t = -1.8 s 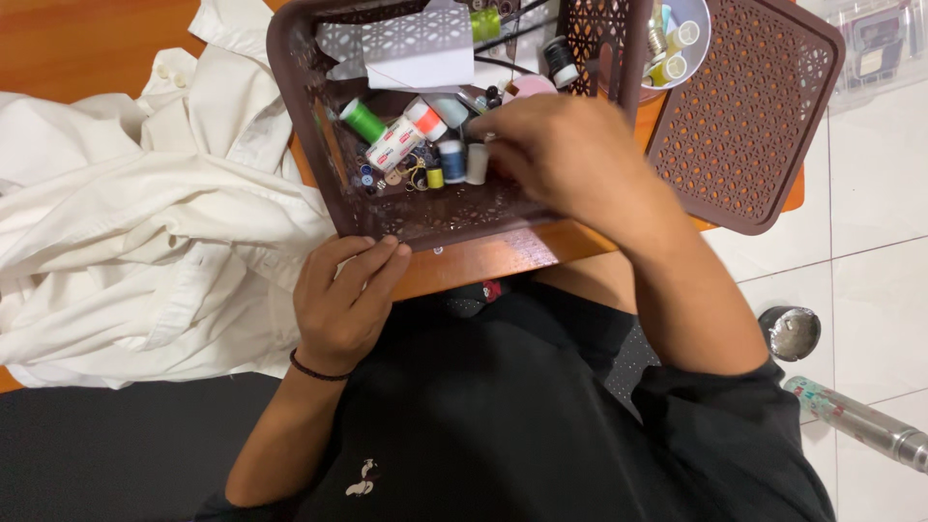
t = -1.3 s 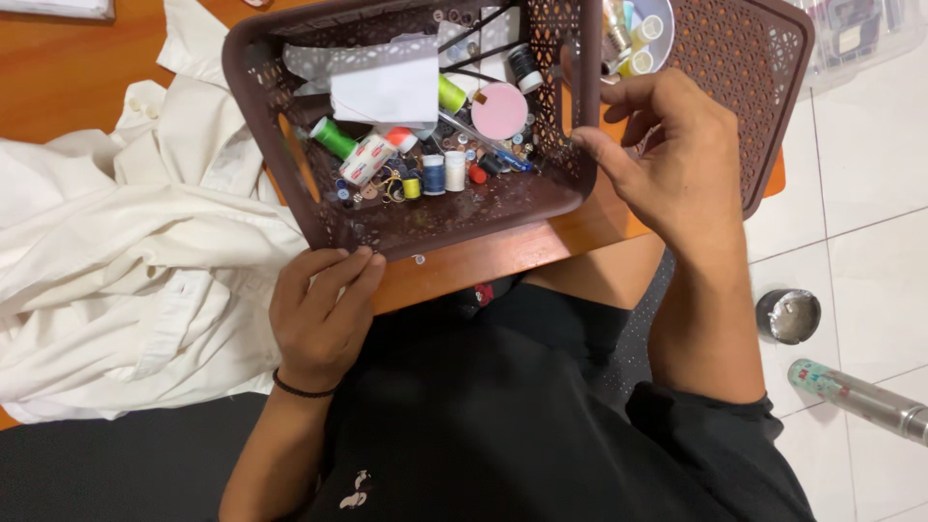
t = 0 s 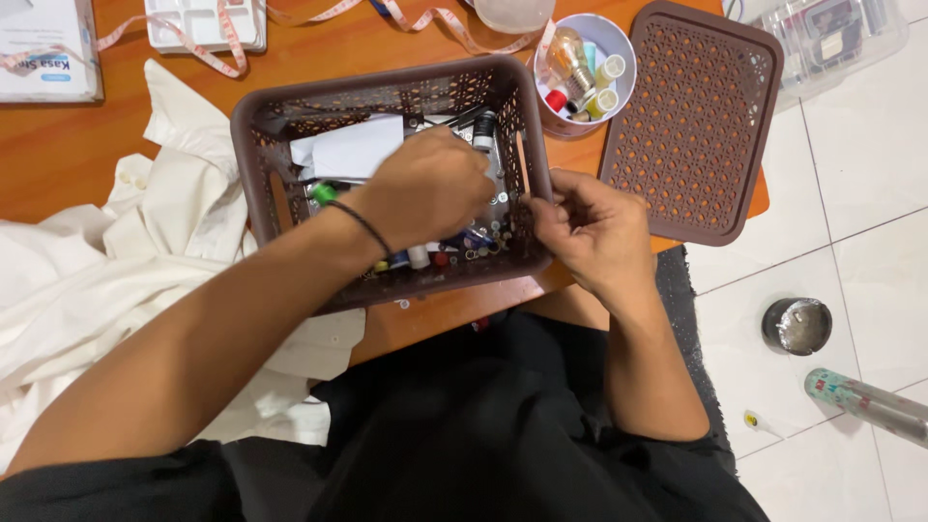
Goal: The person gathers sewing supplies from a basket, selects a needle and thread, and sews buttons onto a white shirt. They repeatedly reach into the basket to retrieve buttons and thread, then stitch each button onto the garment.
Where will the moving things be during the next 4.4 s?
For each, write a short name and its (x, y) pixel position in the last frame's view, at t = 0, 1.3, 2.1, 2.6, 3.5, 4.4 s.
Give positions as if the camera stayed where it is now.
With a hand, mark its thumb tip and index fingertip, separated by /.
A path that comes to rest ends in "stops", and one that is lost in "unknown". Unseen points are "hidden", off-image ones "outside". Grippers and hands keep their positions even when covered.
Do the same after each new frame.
brown plastic sewing basket: (392, 181) (389, 151) (327, 158) stops
white shirt: (123, 290) (123, 290) (87, 362) (93, 362) (70, 392) (134, 400)
left hand: (484, 211)/(465, 207) (485, 186)/(473, 184) (308, 322)/(306, 314) (296, 335)/(288, 322) (330, 308)/(316, 295) (411, 315)/(407, 301)
right hand: (534, 204)/(535, 179) (515, 174)/(514, 155) (467, 164)/(475, 161) (406, 261)/(407, 256) (409, 249)/(398, 234) (493, 242)/(496, 237)

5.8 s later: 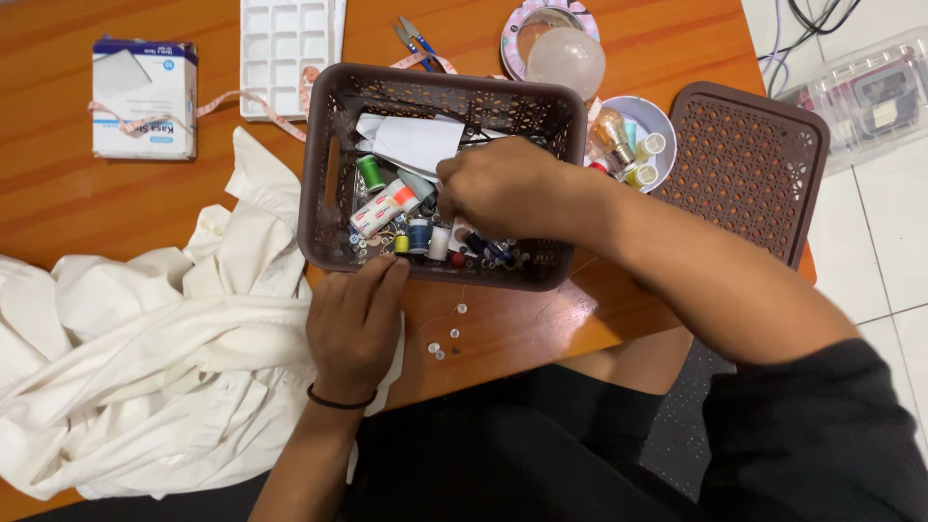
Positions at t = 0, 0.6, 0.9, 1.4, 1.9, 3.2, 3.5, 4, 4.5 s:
brown plastic sewing basket: (442, 175) (438, 179) (434, 174) (416, 186) (412, 182) (426, 178) (434, 181) (435, 177) (426, 161)
folded white paper: (415, 142) (409, 144) (406, 143) (375, 135) (354, 135) (378, 162) (389, 162) (391, 152) (386, 133)
left hand: (390, 286)/(397, 259) (392, 292)/(403, 263) (389, 290)/(397, 261) (378, 295)/(383, 275) (383, 297)/(390, 282) (394, 296)/(402, 279) (396, 297)/(405, 276) (396, 291)/(405, 269) (393, 273)/(401, 262)
right hand: (466, 212)/(458, 208) (471, 187)/(460, 185) (459, 225)/(428, 212) (427, 170)/(431, 156) (419, 154)/(413, 148) (472, 210)/(465, 200) (470, 224)/(467, 218) (464, 227)/(455, 220) (519, 343)/(490, 325)

